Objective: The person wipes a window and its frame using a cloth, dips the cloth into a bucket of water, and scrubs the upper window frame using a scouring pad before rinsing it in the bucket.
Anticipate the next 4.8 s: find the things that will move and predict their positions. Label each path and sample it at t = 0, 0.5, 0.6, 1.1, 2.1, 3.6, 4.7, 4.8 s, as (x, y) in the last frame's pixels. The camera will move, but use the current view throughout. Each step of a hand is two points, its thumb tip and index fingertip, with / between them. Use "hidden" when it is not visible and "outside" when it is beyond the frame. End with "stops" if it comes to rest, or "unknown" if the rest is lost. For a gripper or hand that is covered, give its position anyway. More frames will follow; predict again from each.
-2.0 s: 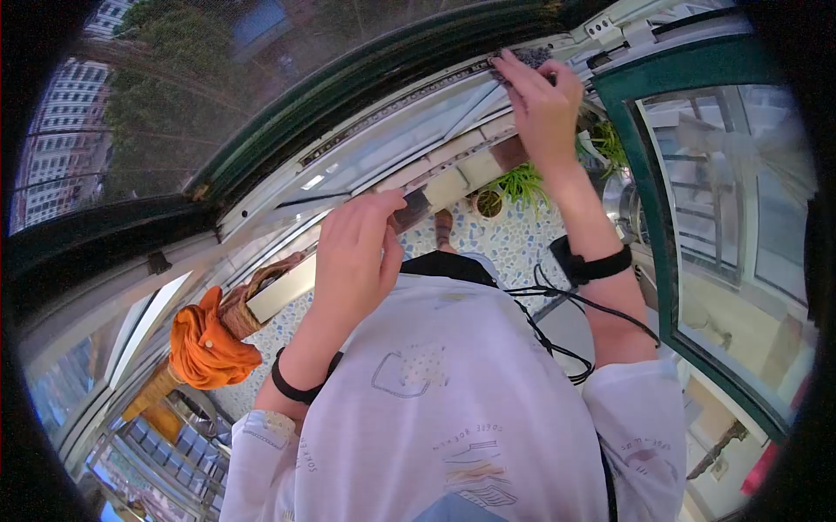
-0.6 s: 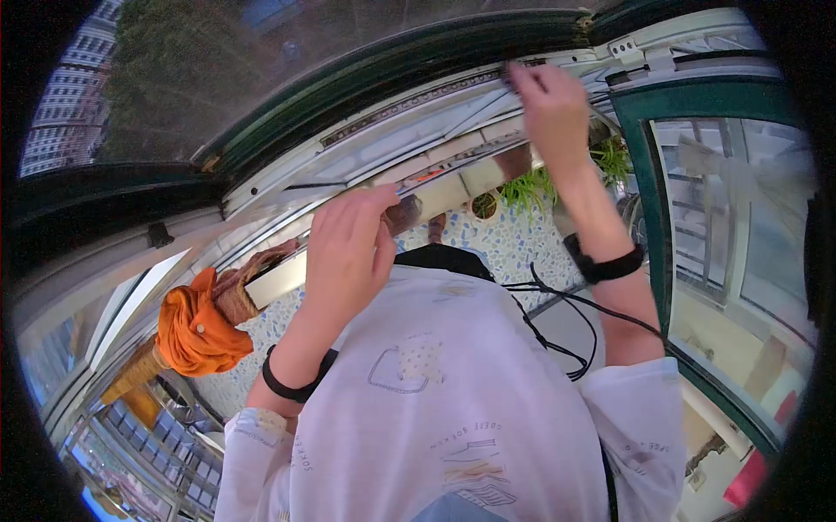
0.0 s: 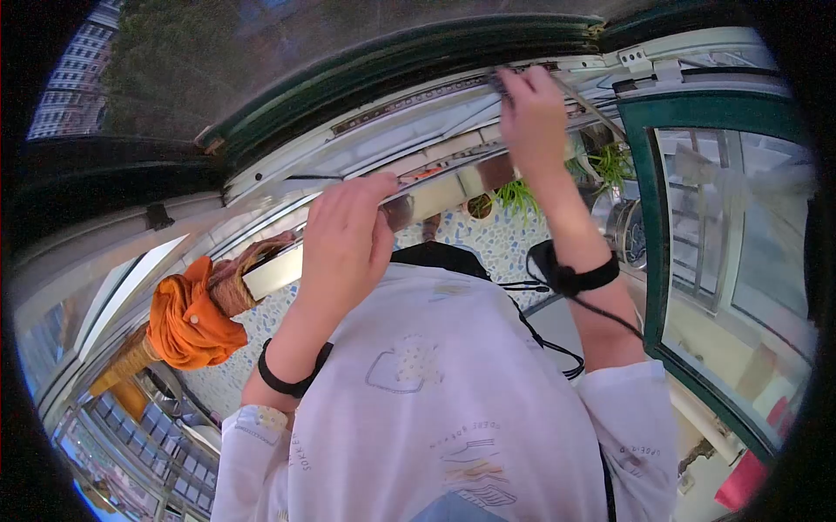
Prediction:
gray steel wool scouring pad: (506, 81) (497, 84) (536, 73) (542, 74) (559, 75) (550, 75) (555, 71) (554, 69)
left hand: (376, 213)/(392, 183) (379, 221)/(395, 194) (380, 222)/(397, 195) (374, 219)/(390, 189) (393, 217)/(410, 188) (415, 212)/(436, 184) (394, 214)/(409, 189) (396, 218)/(411, 193)
right hand: (509, 91)/(498, 67) (510, 92)/(497, 72) (539, 81)/(529, 64) (551, 85)/(543, 59) (571, 87)/(560, 63) (541, 99)/(535, 74) (564, 86)/(556, 60) (563, 81)/(554, 58)

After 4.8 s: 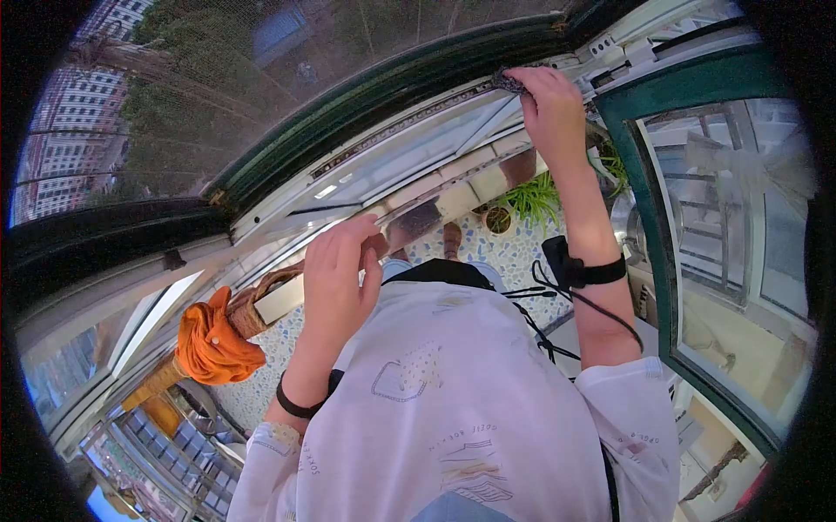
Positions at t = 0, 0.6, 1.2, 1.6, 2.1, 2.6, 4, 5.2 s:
gray steel wool scouring pad: (515, 80) (485, 90) (470, 104) (340, 164) (311, 179) (307, 176) (333, 155) (343, 152)
left hand: (367, 249)/(374, 227) (340, 263)/(339, 238) (324, 284)/(319, 262) (317, 288)/(310, 268) (308, 291)/(299, 271) (285, 310)/(272, 292) (266, 302)/(258, 287) (307, 324)/(294, 307)
right hand: (527, 89)/(512, 68) (486, 108)/(480, 77) (481, 108)/(459, 91) (353, 168)/(332, 160) (318, 193)/(304, 188) (313, 188)/(296, 185) (337, 172)/(316, 163) (346, 157)/(322, 153)

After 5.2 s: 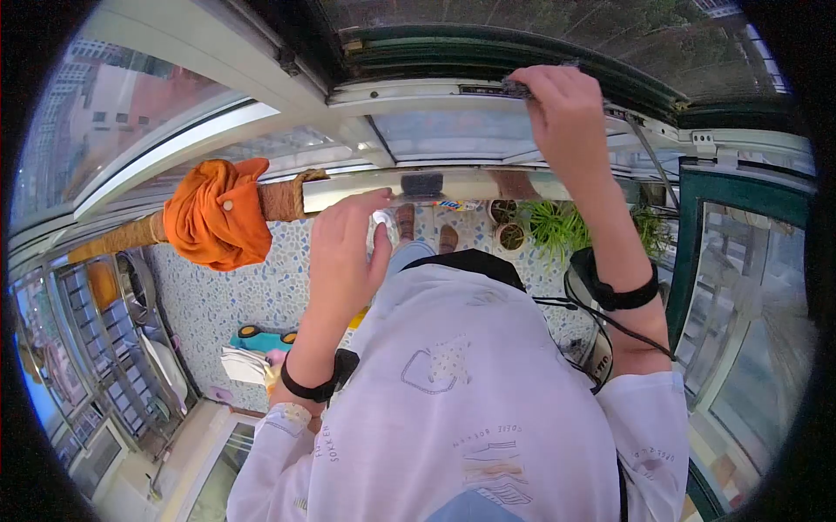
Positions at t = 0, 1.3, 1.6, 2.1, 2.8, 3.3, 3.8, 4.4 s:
gray steel wool scouring pad: (533, 85) (447, 86) (390, 191) (348, 282) (336, 344) (368, 310) (378, 286) (380, 291)
left hand: (378, 226)/(383, 199) (384, 227)/(391, 199) (337, 311)/(328, 287) (328, 411)/(315, 402) (307, 445)/(295, 439) (343, 367)/(333, 355) (343, 314)/(331, 311) (338, 314)/(332, 311)
right hand: (530, 91)/(516, 73) (390, 116)/(386, 104) (343, 254)/(329, 245) (333, 263)/(316, 245) (314, 338)/(315, 330) (352, 315)/(356, 300) (381, 290)/(369, 282) (380, 287)/(372, 280)

